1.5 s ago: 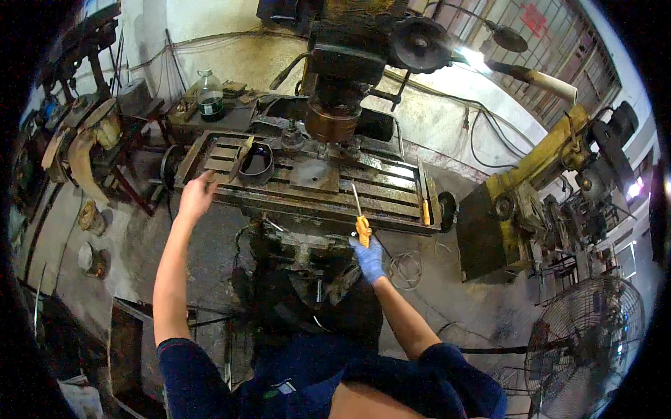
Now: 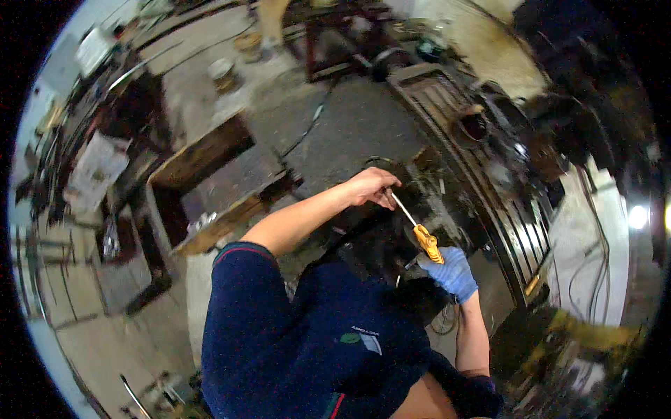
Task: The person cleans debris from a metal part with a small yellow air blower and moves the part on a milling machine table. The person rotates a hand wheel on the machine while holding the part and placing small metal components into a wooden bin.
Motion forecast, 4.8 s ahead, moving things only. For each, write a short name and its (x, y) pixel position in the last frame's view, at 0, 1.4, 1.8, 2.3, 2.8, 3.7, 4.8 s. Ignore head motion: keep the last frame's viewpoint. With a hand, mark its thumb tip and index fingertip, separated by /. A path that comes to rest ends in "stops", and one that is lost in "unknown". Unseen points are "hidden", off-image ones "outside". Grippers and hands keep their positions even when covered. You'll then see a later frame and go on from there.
yellow air blower gun: (426, 240) (424, 248) (426, 251) (436, 236) (511, 246) (485, 251) (485, 251)
small metal block part: hidden hidden (212, 176) (401, 152) (431, 178) (428, 206) (473, 204)
left hand: (396, 179)/(400, 186) (205, 217)/(201, 210) (212, 172)/(213, 171) (393, 143)/(399, 140) (435, 167)/(435, 167) (430, 196)/(428, 198) (471, 208)/(473, 202)
right hand: (419, 262)/(428, 266) (413, 270)/(420, 265) (415, 271)/(425, 267) (430, 256)/(437, 258) (500, 254)/(502, 253) (482, 253)/(486, 257) (470, 274)/(467, 270)

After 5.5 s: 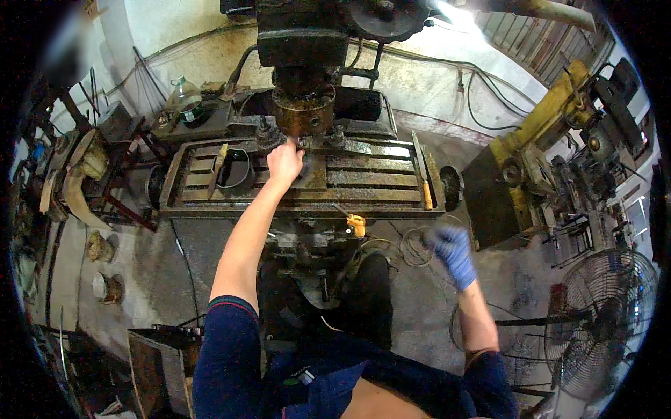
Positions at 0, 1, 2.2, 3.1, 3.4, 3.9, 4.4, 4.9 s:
long machine feed lever: (529, 6) (496, 79) (474, 115) (475, 117) (481, 120) (490, 101) (531, 53) (535, 28)
small metal block part: hidden hidden hidden hidden hidden hidden (129, 357) (155, 267)
left hand: (300, 155)/(293, 146) (300, 150)/(287, 153) (180, 279)/(178, 267) (184, 406)/(188, 395) (182, 407)/(188, 397) (190, 394)/(191, 393) (120, 355)/(120, 349) (144, 274)/(148, 262)
right hand: (427, 240)/(428, 236) (566, 131)/(547, 128) (523, 172)/(500, 175) (518, 174)/(495, 155) (525, 170)/(504, 150) (551, 147)/(526, 131) (572, 102)/(572, 80) (357, 230)/(358, 227)

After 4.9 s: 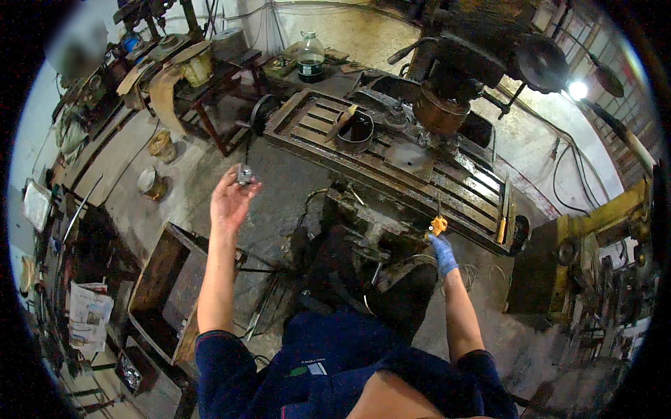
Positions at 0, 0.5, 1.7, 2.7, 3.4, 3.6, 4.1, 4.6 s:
yellow air blower gun: (438, 225) (485, 212) (427, 242) (436, 226) stops
long machine feed lever: (619, 128) (619, 128) (619, 128) (619, 128) (644, 145) (637, 147) (585, 157) (582, 161)
small metal block part: (244, 175) (264, 187) (377, 185) (411, 144) (411, 139) (401, 136) (413, 140) (406, 137)
left hand: (230, 175)/(238, 166) (259, 177)/(266, 182) (383, 192)/(378, 186) (410, 149)/(411, 142) (413, 143)/(408, 134) (406, 137)/(399, 128) (413, 144)/(400, 141) (402, 140)/(403, 132)
right hand: (430, 234)/(430, 233) (461, 218)/(473, 215) (424, 259)/(436, 264) (445, 241)/(450, 239) (639, 145)/(636, 130) (632, 120)/(638, 118) (611, 220)/(598, 213) (602, 220)/(594, 208)

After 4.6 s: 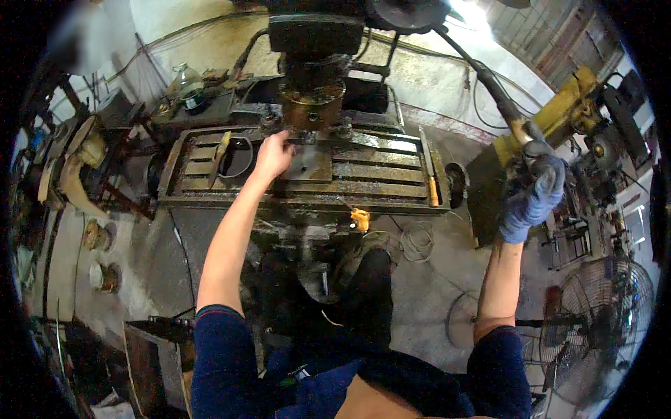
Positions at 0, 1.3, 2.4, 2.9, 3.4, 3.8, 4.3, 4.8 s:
long machine feed lever: (506, 108) (506, 111) (494, 132) (494, 106) (510, 107) (524, 93) (549, 47) (553, 35)
wooden-handled oil brush: (220, 155) (293, 141) (279, 172) (250, 199) (288, 171) (305, 147) (289, 144) (220, 155)
left hand: (292, 145)/(290, 136) (289, 144)/(290, 140) (262, 185)/(267, 178) (237, 207)/(243, 201) (266, 180)/(272, 176) (291, 158)/(294, 155) (282, 154)/(281, 149) (221, 170)/(217, 160)
right hand: (553, 165)/(536, 149) (552, 169)/(531, 165) (499, 161)/(503, 150) (514, 151)/(513, 138) (543, 151)/(536, 139) (582, 145)/(563, 140) (596, 73)/(602, 58) (388, 222)/(389, 218)

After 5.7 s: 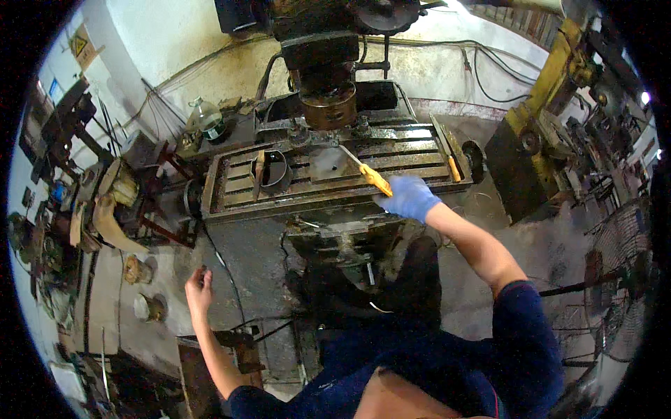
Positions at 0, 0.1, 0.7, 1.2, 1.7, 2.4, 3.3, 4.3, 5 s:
yellow air blower gun: (374, 178) (363, 171) (354, 229) (349, 291) (435, 288) (405, 294) (355, 294) (361, 293) (373, 267)
small metal block part: hidden hidden hidden hidden hidden hidden (238, 403) (211, 379) (293, 281)
left hand: (209, 272)/(205, 268) (205, 277)/(202, 273) (260, 265)/(262, 255) (291, 263)/(297, 259) (275, 281)/(280, 277) (275, 291)/(278, 286) (248, 402)/(238, 405) (206, 377)/(208, 376) (284, 271)/(285, 270)
right hand: (380, 199)/(391, 189) (370, 189)/(382, 182) (362, 254)/(374, 244) (360, 305)/(373, 291) (447, 300)/(458, 292) (418, 305)/(432, 290) (365, 308)/(367, 296) (369, 310)/(366, 295) (383, 275)/(396, 264)

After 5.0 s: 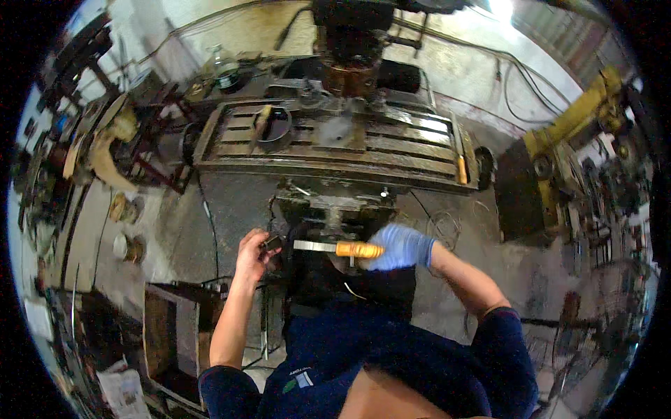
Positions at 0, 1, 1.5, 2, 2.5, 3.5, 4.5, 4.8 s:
yellow air blower gun: (356, 249) (390, 193) stops
long machine feed lever: (563, 4) (563, 4) (563, 4) (563, 4) (572, 14) (527, 79) (512, 92) (513, 97)
small metal block part: (272, 245) (334, 117) (338, 125) (342, 109) (347, 108) (331, 111) hidden hidden
left hand: (265, 233)/(267, 232) (341, 118)/(330, 127) (340, 131)/(338, 122) (344, 118)/(334, 112) (349, 115)/(337, 109) (335, 115)/(318, 114) (213, 185)/(214, 184) (214, 188)/(214, 183)
right hand: (365, 261)/(381, 252) (428, 230)/(431, 225) (431, 234)/(433, 232) (459, 224)/(461, 221) unknown

